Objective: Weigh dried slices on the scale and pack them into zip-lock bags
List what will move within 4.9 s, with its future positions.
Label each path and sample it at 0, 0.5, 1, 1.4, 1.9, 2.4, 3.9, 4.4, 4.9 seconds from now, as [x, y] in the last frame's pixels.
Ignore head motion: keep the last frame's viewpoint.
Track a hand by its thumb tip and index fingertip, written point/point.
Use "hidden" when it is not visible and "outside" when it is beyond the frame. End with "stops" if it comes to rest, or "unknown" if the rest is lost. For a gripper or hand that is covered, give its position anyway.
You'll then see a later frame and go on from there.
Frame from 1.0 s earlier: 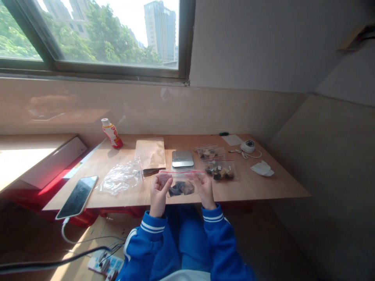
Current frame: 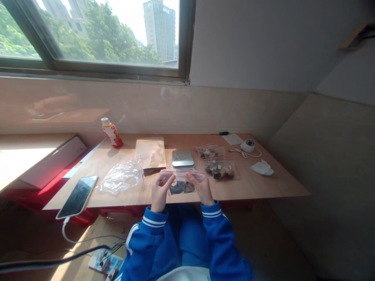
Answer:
clear zip-lock bag of dark dried slices: [182, 185] [182, 185] [181, 186] [179, 184] [179, 187] [209, 176] [218, 169] stops
brown kraft paper pouch: [151, 155] [151, 155] [151, 155] [151, 155] [151, 155] [151, 155] [155, 158] stops
left hand: [174, 177]/[173, 174] [174, 176]/[173, 175] [177, 178]/[177, 175] [176, 177]/[176, 173] [176, 177]/[178, 176] [162, 176]/[165, 175] [151, 159]/[152, 158] [157, 173]/[159, 168] [156, 170]/[157, 166]
right hand: [188, 174]/[184, 174] [188, 175]/[185, 175] [184, 176]/[182, 176] [182, 175]/[181, 174] [179, 176]/[178, 176] [212, 165]/[212, 162] [159, 177]/[156, 176] unknown

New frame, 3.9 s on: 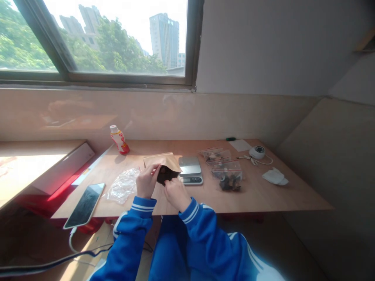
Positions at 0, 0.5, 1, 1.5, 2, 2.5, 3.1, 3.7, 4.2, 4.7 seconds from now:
handful of dark dried slices: hidden hidden hidden [174, 177] [190, 163] [191, 169] [187, 163] [189, 165] stops
left hand: [159, 168]/[160, 166] [166, 182]/[167, 177] [164, 179]/[165, 174] [163, 174]/[164, 171] [161, 177]/[162, 173] [163, 178]/[164, 175] [162, 178]/[163, 175] stops

